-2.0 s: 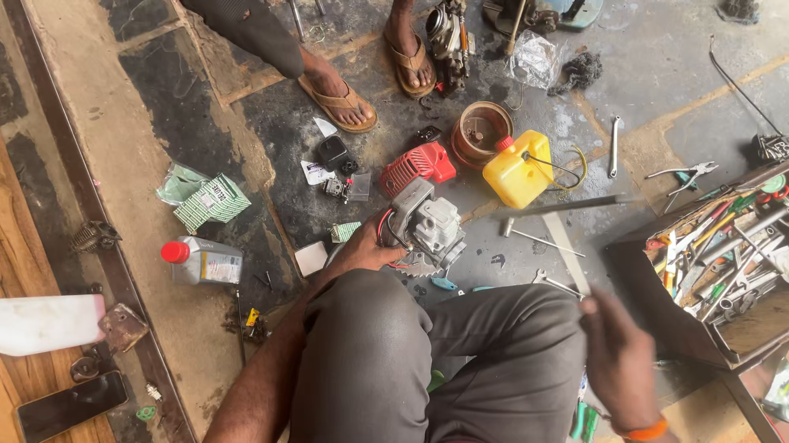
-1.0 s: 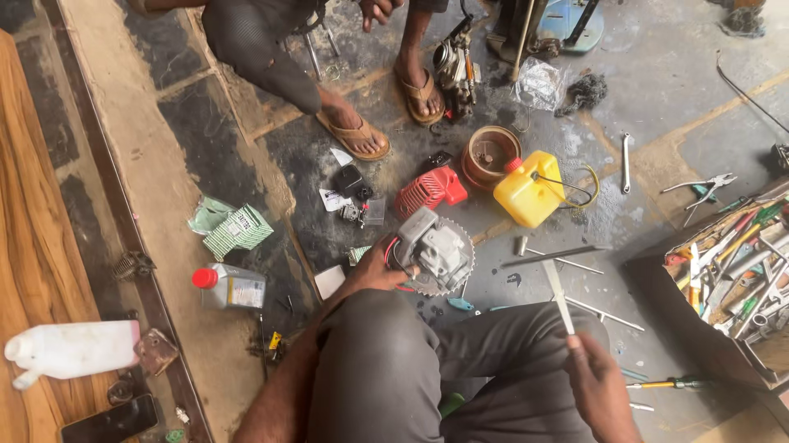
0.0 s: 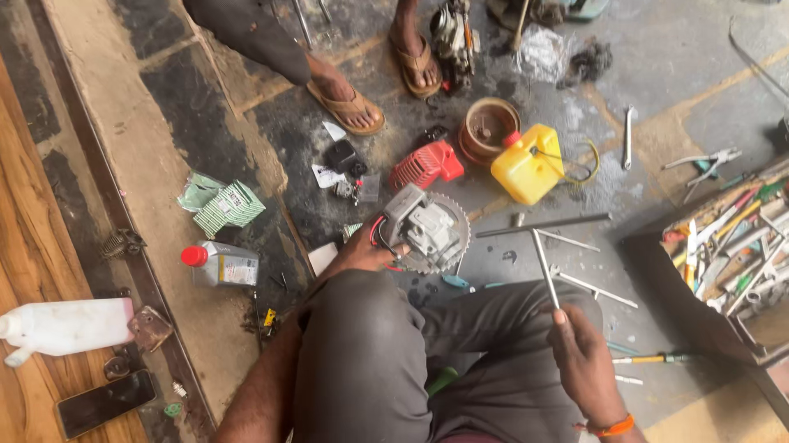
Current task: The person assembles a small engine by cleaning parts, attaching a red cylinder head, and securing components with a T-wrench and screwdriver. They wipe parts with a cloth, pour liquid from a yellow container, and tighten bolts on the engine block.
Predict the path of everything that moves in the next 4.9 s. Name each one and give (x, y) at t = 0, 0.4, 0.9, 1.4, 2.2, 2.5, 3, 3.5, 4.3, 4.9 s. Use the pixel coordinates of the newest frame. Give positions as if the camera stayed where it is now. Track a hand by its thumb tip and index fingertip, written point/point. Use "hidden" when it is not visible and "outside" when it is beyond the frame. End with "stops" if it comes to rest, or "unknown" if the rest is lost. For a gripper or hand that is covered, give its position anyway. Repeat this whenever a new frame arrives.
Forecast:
metal T-handle socket wrench: (544, 263) (544, 267) (545, 271) (550, 284) (562, 281) (541, 273) (577, 270) (608, 301) (598, 297) (598, 297)
small grey engine block: (424, 228) (426, 232) (419, 235) (417, 241) (419, 239) (420, 237) (416, 234) (413, 214) (445, 194) (469, 205)
left hand: (406, 253)/(400, 219) (405, 255)/(401, 220) (403, 254)/(396, 223) (403, 257)/(395, 229) (403, 260)/(394, 233) (405, 262)/(398, 230) (402, 258)/(398, 233) (399, 249)/(401, 224) (420, 221)/(413, 209) (450, 230)/(430, 214)
right hand: (553, 322)/(543, 318) (587, 331)/(580, 316) (571, 315)/(548, 317) (559, 328)/(539, 332) (572, 327)/(554, 335) (566, 320)/(545, 330) (590, 316)/(571, 323) (612, 327)/(619, 327) (471, 260)/(488, 222) (511, 251)/(508, 253)

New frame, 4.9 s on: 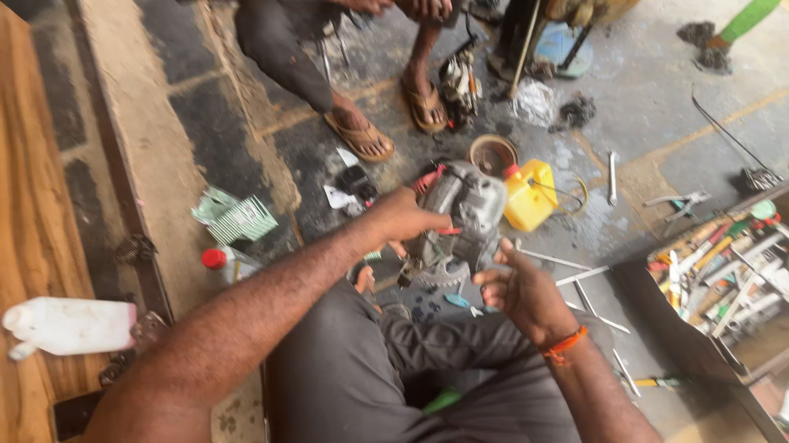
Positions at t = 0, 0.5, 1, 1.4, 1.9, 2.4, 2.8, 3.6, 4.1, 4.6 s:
small grey engine block: (461, 215) (467, 213) (479, 222) (486, 225) (467, 224) (441, 231) (434, 240) (447, 239) stops
left hand: (448, 229)/(428, 219) (450, 228)/(431, 213) (459, 234)/(437, 215) (466, 237)/(438, 219) (446, 231)/(439, 216) (420, 237)/(429, 242) (400, 251)/(403, 253) (344, 295)/(355, 295) (298, 304)/(349, 315) (326, 101)/(337, 132)
right hand: (501, 250)/(498, 253) (490, 264)/(492, 255) (481, 275)/(501, 259) (512, 269)/(509, 268) (519, 260)/(509, 265) (442, 250)/(461, 209) (434, 256)/(449, 217) (459, 322)/(485, 314) (450, 353)/(451, 337) (522, 334)/(541, 310)

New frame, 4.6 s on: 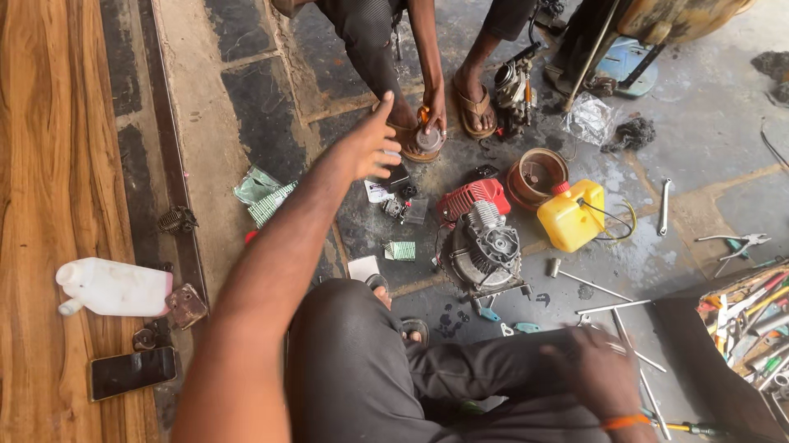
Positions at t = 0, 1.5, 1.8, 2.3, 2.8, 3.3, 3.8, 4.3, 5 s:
recoil starter with orange handle: (429, 138) hidden (659, 192) (687, 208) (646, 204) (653, 215) (653, 220) (662, 212) (650, 261)
blue cleaning cloth: hidden (623, 415) (638, 386) (686, 296) (613, 223) (562, 296) (538, 283) (545, 294) (654, 265)
right hand: (550, 353)/(571, 331) (562, 413)/(582, 391) (593, 392)/(597, 381) (697, 283)/(700, 244) (612, 207)/(624, 183) (566, 295)/(575, 273) (575, 305)/(574, 272) (544, 300)/(564, 280) (657, 241)/(646, 240)

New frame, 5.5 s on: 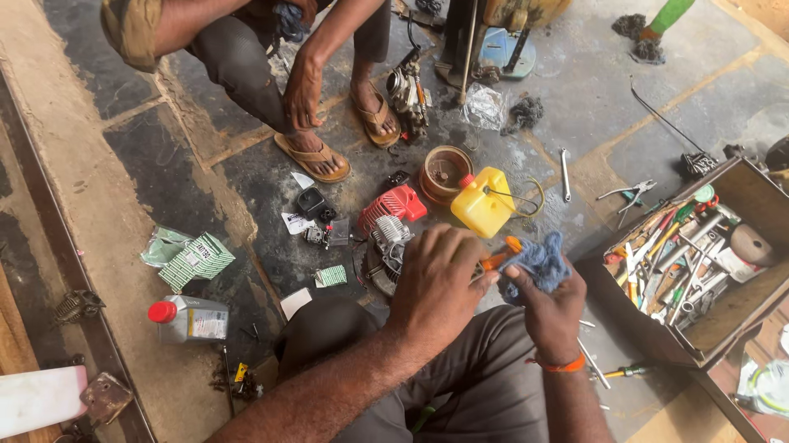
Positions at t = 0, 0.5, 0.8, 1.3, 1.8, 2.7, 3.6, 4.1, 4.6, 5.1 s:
recoil starter with orange handle: (483, 267) (501, 270) (532, 336) (520, 312) (503, 293) (469, 271) (468, 267) (472, 260) (459, 247) (462, 252)
blue cleaning cloth: (536, 265) (613, 289) (530, 304) (568, 282) (530, 306) (521, 281) (483, 312) (500, 316) (466, 293) (470, 292)
left hand: (498, 287)/(482, 260) (505, 282)/(506, 248) (514, 305)/(565, 294) (513, 342)/(542, 274) (527, 318)/(498, 219) (463, 233)/(488, 244) (489, 260)/(489, 259) (485, 252)/(489, 248) (470, 244)/(488, 245) (463, 234)/(483, 237)
right hand: (511, 269)/(514, 255) (625, 276)/(605, 254) (528, 331)/(509, 285) (558, 291)/(552, 265) (587, 302)/(535, 283) (515, 282)/(513, 258) (473, 331)/(485, 296) (492, 305)/(484, 292) (480, 322)/(477, 281) (507, 308)/(482, 271)

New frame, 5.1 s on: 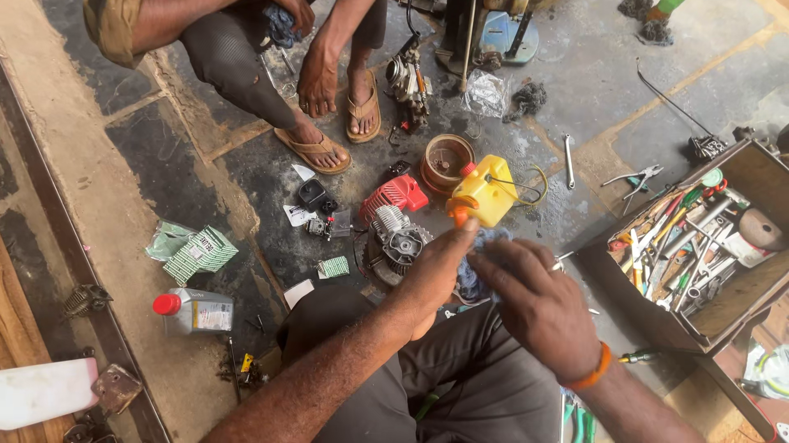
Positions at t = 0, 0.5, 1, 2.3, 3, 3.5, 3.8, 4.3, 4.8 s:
recoil starter with orange handle: (461, 240) (441, 249) (441, 266) (413, 241) (403, 245) stops
blue cleaning cloth: (470, 279) (574, 274) (577, 383) hidden hidden hidden hidden hidden hidden
left hand: (463, 221)/(483, 224) (430, 206)/(460, 214) (432, 216)/(472, 235) (407, 219)/(403, 229) (397, 220)/(396, 228) (394, 218)/(389, 225) (388, 216)/(386, 223) (390, 229)/(385, 231) (405, 243)/(403, 202)
right hand: (508, 294)/(482, 258) (595, 267)/(572, 252) (571, 347)/(576, 351) (405, 242)/(408, 219) (392, 263)/(396, 223) (390, 261)/(401, 220) (384, 258)/(413, 234) (391, 268)/(407, 232) (407, 255)/(412, 208)

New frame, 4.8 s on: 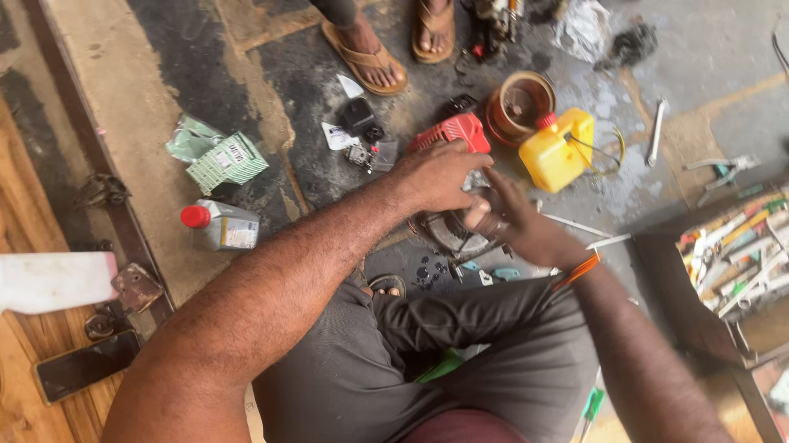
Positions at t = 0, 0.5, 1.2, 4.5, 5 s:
left hand: (475, 205)/(485, 154) (478, 229)/(502, 205) (518, 218)/(502, 162) (255, 350)/(247, 342) (265, 352)/(256, 337)
right hand: (477, 221)/(495, 165) (511, 262)/(508, 246) (560, 285)/(576, 265) unknown

